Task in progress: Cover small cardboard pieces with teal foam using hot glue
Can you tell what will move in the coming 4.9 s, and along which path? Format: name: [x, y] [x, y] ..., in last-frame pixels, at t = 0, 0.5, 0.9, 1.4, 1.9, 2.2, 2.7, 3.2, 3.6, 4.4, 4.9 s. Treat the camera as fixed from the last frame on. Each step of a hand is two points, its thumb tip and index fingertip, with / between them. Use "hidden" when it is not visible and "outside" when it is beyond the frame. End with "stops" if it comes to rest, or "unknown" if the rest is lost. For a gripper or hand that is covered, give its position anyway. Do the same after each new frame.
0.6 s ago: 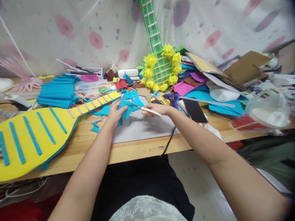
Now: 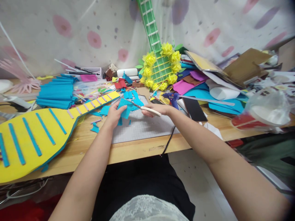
white-handled scissors: [143, 108] [142, 108] [143, 108] [141, 109] [141, 107] [141, 107] [143, 103] [140, 103] [145, 98] [136, 99] [134, 109]
teal foam-covered cardboard piece: [124, 108] [124, 108] [125, 108] [128, 111] [128, 111] [128, 111] [125, 108] [123, 107] [126, 103] [125, 105] [120, 104]
left hand: [128, 106]/[127, 102] [128, 106]/[127, 103] [128, 106]/[127, 102] [131, 108]/[130, 104] [132, 108]/[131, 104] [132, 108]/[131, 104] [132, 108]/[130, 106] [130, 107]/[129, 105] [130, 106]/[130, 101] [132, 110]/[125, 99] [127, 107]/[117, 98]
right hand: [140, 114]/[147, 116] [140, 114]/[147, 116] [140, 115]/[148, 114] [140, 116]/[147, 114] [138, 113]/[147, 114] [139, 114]/[146, 114] [139, 107]/[146, 109] [142, 107]/[145, 105] [139, 98]/[142, 102] [131, 107]/[136, 101] [133, 116]/[138, 110]

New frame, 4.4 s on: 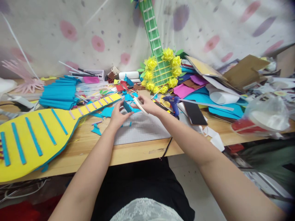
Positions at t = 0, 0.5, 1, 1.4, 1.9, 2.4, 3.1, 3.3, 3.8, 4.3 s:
white-handled scissors: [137, 101] [135, 111] [134, 110] [135, 110] [134, 110] [133, 109] [139, 105] [142, 104] [140, 112] [136, 111]
teal foam-covered cardboard piece: [127, 107] [121, 106] [121, 106] [122, 105] [122, 106] [122, 106] [125, 105] [126, 106] [125, 106] [122, 104]
left hand: [133, 112]/[127, 101] [128, 109]/[119, 100] [128, 109]/[119, 101] [129, 108]/[120, 101] [130, 108]/[120, 100] [131, 108]/[121, 101] [131, 109]/[123, 99] [132, 111]/[126, 98] [132, 110]/[123, 101] [129, 108]/[119, 99]
right hand: [132, 109]/[137, 103] [134, 118]/[139, 113] [133, 117]/[139, 111] [134, 116]/[141, 111] [134, 115]/[141, 111] [132, 114]/[139, 109] [136, 109]/[143, 109] [139, 109]/[147, 108] [137, 118]/[143, 113] [135, 117]/[141, 113]

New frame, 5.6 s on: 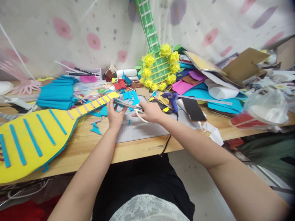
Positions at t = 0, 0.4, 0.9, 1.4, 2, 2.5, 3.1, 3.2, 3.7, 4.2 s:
white-handled scissors: [134, 108] [133, 108] [133, 108] [132, 107] [139, 102] [147, 108] [145, 109] stops
teal foam-covered cardboard piece: [119, 103] [120, 103] [120, 103] [122, 104] [124, 104] [128, 112] stops
left hand: [128, 106]/[116, 97] [128, 106]/[117, 98] [129, 106]/[117, 98] [130, 107]/[119, 98] [129, 107]/[125, 99] [133, 114]/[136, 112] stops
right hand: [133, 114]/[140, 109] [131, 113]/[139, 109] [132, 113]/[140, 109] [131, 112]/[138, 108] [136, 107]/[144, 107] [146, 115]/[149, 109] [145, 118]/[146, 111] [145, 118]/[147, 111] [145, 117]/[148, 110] [145, 116]/[149, 109]

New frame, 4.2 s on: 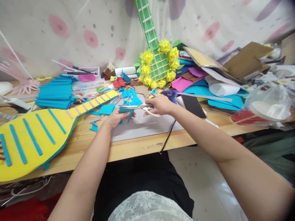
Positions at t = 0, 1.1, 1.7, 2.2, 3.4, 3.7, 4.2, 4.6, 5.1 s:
white-handled scissors: [142, 107] [140, 107] [143, 99] [141, 102] [145, 103] stops
teal foam-covered cardboard piece: [126, 112] [127, 112] [126, 110] hidden [123, 104] [124, 104] [124, 105] [123, 107] [125, 104]
right hand: [144, 114]/[148, 107] [140, 113]/[145, 107] [142, 105]/[148, 103] [144, 106]/[147, 101] [126, 112]/[124, 104] [127, 112]/[125, 104] [125, 112]/[124, 105] [124, 112]/[125, 105] [126, 110]/[127, 103]

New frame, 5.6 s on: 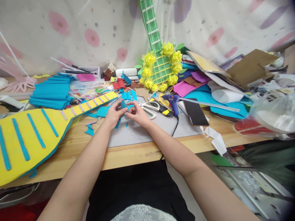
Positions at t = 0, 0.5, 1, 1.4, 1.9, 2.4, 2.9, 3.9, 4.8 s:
teal foam-covered cardboard piece: [124, 107] [122, 106] [121, 108] [116, 106] [114, 106] [114, 106] [115, 107] [116, 109] [117, 109]
blue hot glue gun: [173, 100] [173, 100] [173, 100] [173, 100] [173, 100] [178, 98] [167, 91] [139, 98] [138, 98]
left hand: [129, 109]/[126, 100] [126, 106]/[122, 99] [125, 105]/[121, 100] [115, 101]/[111, 99] [111, 103]/[111, 100] [112, 103]/[112, 103] [114, 104]/[115, 104] [116, 106]/[117, 105] [117, 106]/[117, 104]
right hand: [125, 113]/[127, 106] [124, 112]/[127, 107] [125, 112]/[126, 108] [141, 112]/[143, 111] [169, 107]/[174, 105] [172, 97]/[171, 102] [161, 91]/[162, 98] [133, 100]/[141, 106] [134, 101]/[142, 107]

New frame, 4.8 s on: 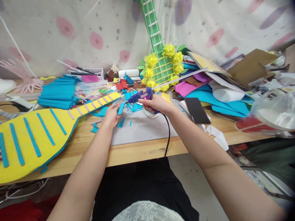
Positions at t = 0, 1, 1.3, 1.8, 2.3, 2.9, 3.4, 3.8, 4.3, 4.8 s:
right hand: [138, 100]/[145, 106] [137, 104]/[145, 109] [136, 105]/[145, 110] [135, 108]/[144, 110] [138, 104]/[146, 109] [140, 101]/[146, 107] stops

